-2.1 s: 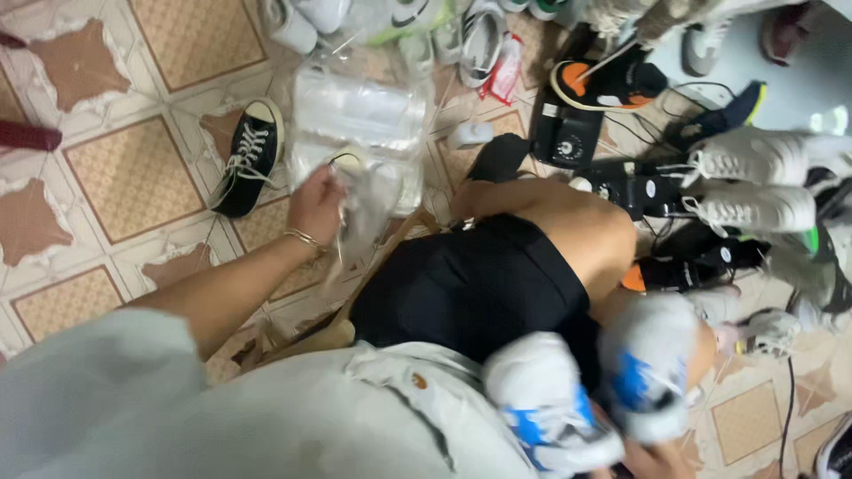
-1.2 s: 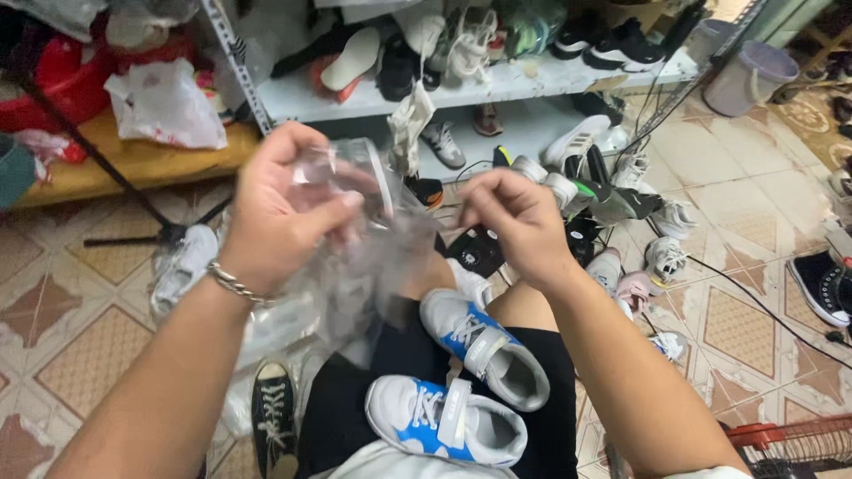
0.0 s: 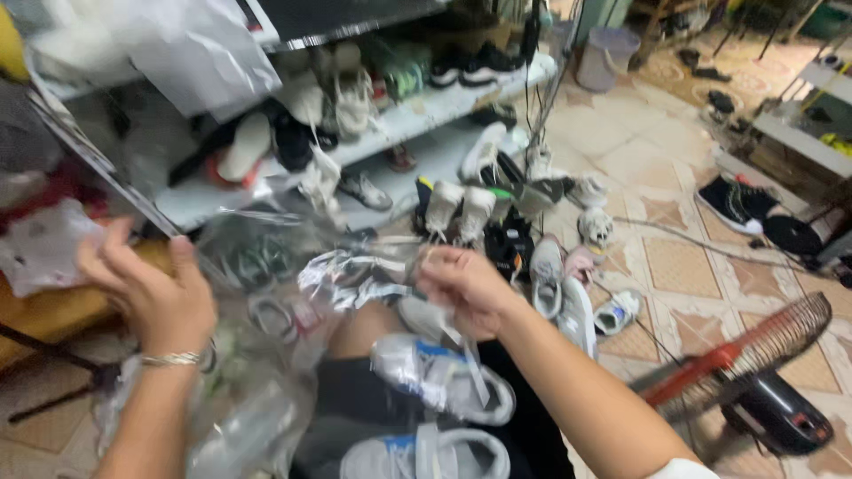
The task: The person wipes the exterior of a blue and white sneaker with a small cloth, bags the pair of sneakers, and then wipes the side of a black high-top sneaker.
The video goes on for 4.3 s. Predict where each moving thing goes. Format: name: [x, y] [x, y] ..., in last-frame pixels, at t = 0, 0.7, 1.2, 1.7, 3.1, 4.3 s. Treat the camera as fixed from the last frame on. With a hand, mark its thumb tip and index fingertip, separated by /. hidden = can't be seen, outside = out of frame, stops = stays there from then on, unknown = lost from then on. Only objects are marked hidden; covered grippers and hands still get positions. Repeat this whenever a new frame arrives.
clear plastic bag: [313, 266] [453, 272] [394, 264] [404, 264] [340, 293] [346, 302]
blue and white sneaker: [423, 456] [423, 456] [423, 456] [423, 456] [464, 417] [345, 328]
blue and white sneaker: [442, 378] [442, 378] [442, 378] [442, 378] [431, 319] [373, 287]
left hand: [191, 240]/[147, 227] [405, 307]/[439, 244] [398, 262]/[367, 256] [385, 270]/[379, 268] [321, 350]/[298, 266] [371, 354]/[410, 320]
right hand: [422, 268]/[415, 252] [481, 187]/[491, 202] [377, 296]/[387, 280] [413, 234]/[426, 201] [544, 453]/[548, 384] [403, 376]/[424, 343]

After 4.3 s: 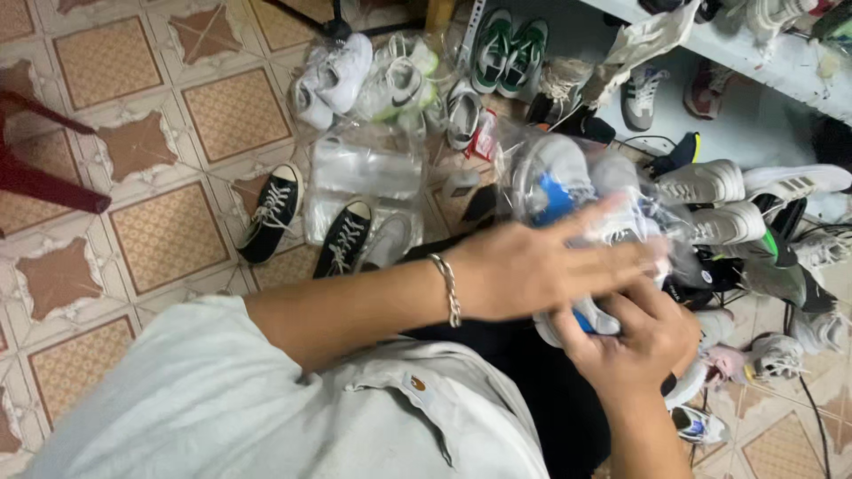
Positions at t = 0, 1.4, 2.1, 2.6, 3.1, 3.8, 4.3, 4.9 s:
clear plastic bag: [599, 200] [778, 220] [724, 261] [648, 281] [598, 262] [544, 248] [440, 224] [285, 131]
blue and white sneaker: [559, 213] [705, 200] [698, 193] [652, 203] [547, 200] [470, 217] [360, 224] [271, 150]
blue and white sneaker: [626, 213] [837, 218] [758, 211] [722, 204] [634, 175] [546, 206] [419, 180] [299, 108]
left hand: [571, 262]/[654, 287] [582, 315]/[581, 320] [647, 372]/[632, 273] [555, 397]/[576, 399] [557, 206]/[562, 166] [656, 331]/[629, 326] [560, 297]/[566, 262] [267, 90]/[257, 103]
right hand: [559, 300]/[603, 300] [814, 306]/[736, 191] [650, 224]/[699, 234] [642, 195]/[650, 207] [547, 266]/[601, 277] [501, 315]/[504, 321] [437, 290]/[438, 267] [651, 319]/[648, 316]

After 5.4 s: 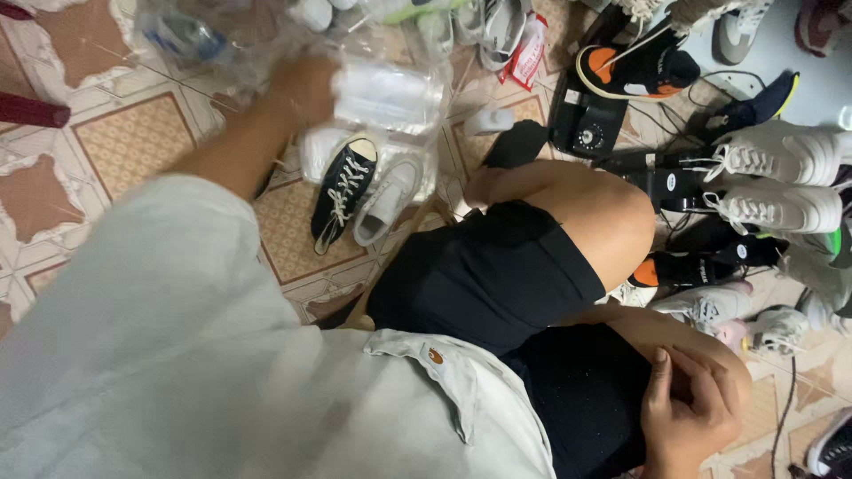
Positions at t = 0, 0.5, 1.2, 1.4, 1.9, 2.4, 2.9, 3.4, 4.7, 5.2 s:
black high-top sneaker: [342, 194] [338, 183] [309, 152] [363, 163] outside outside outside outside outside outside
left hand: [325, 93]/[337, 77] [316, 216]/[317, 219] [288, 172]/[289, 166] [324, 176]/[321, 176] [463, 295]/[421, 285] [557, 432]/[514, 406] outside [679, 449]/[678, 401] [675, 418]/[687, 401] [699, 415]/[684, 407]
right hand: [668, 346]/[667, 353] [656, 330]/[658, 337] [655, 343]/[655, 352] [649, 342]/[649, 347] [644, 346]/[645, 348] [688, 408]/[694, 352] [707, 431]/[717, 367] [693, 436]/[699, 391] [642, 426]/[667, 429] [696, 447]/[698, 406]

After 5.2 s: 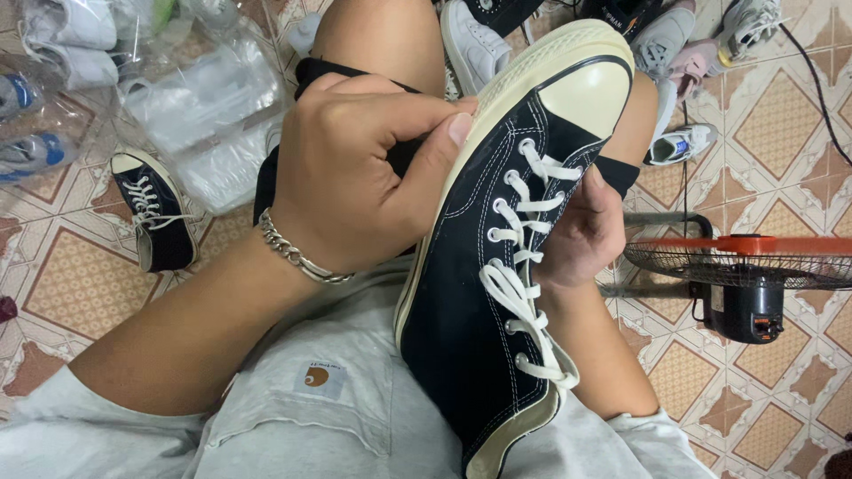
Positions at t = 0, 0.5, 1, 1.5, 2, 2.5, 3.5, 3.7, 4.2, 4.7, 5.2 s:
black high-top sneaker: [506, 239] [509, 243] [507, 242] [504, 245] [488, 242] [492, 240] [497, 252] [497, 251] [494, 250] [539, 220] [461, 285]
left hand: [462, 121]/[474, 129] [448, 202]/[469, 109] [434, 221]/[464, 124] [411, 223]/[458, 122] [408, 229]/[440, 129] [408, 225]/[441, 133] [399, 194]/[458, 122] [432, 206]/[455, 132] [431, 192]/[450, 150] [482, 208]/[493, 147] [455, 178]/[480, 169]
right hand: [594, 169]/[566, 128] [596, 170]/[569, 128] [590, 174]/[562, 125] [582, 177]/[547, 135] [441, 219]/[558, 93] [451, 220]/[562, 106] [471, 219]/[608, 105] [479, 214]/[612, 105] [472, 210]/[592, 105] [543, 178]/[633, 145] [730, 175]/[737, 181]

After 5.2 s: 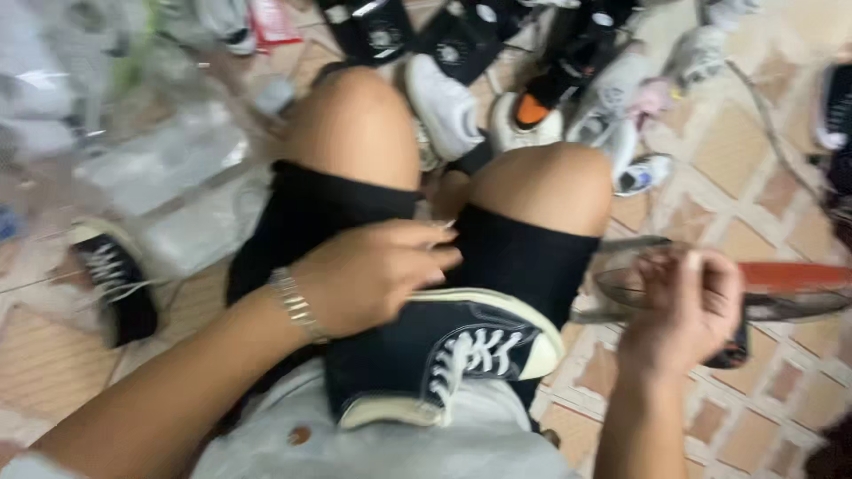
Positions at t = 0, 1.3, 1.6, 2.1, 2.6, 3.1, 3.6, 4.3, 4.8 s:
red and white cotton packet: [274, 21] outside outside outside outside outside outside stops
white plastic bottle: [273, 96] hidden hidden hidden hidden hidden [276, 114] outside outside
white cotton wad: hidden hidden hidden hidden hidden outside outside outside [403, 10]
left hand: [429, 279]/[453, 267] [300, 25]/[309, 11] [333, 30]/[333, 55] [304, 27]/[343, 32] outside/[340, 7] outside/[253, 1] [292, 117]/[268, 94] outside outside
right hand: [687, 253]/[694, 259] [428, 45]/[427, 26] outside [354, 61]/[383, 53] [353, 59]/[350, 48] outside outside [386, 6]/outside [374, 25]/outside

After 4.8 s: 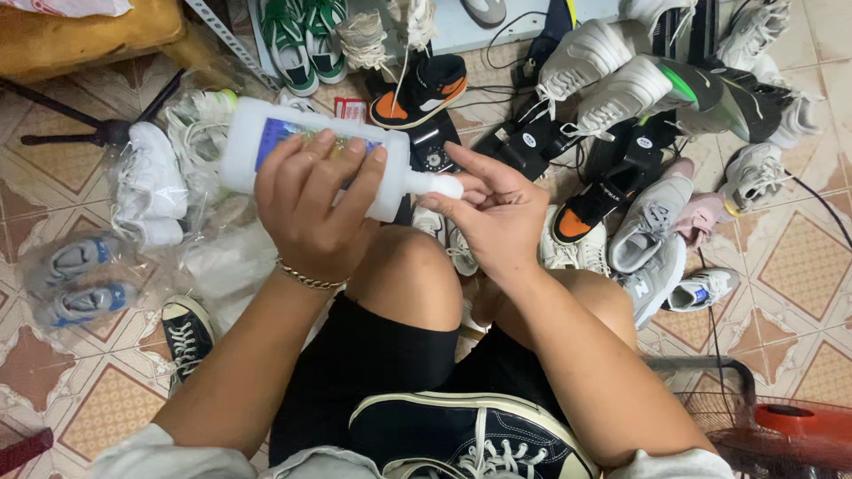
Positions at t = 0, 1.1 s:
white plastic bottle: [319, 160] [338, 184]
white cotton wad: [446, 188] [473, 159]
left hand: [376, 161]/[386, 155] [352, 192]/[328, 174]
right hand: [421, 199]/[454, 146] [452, 159]/[474, 134]

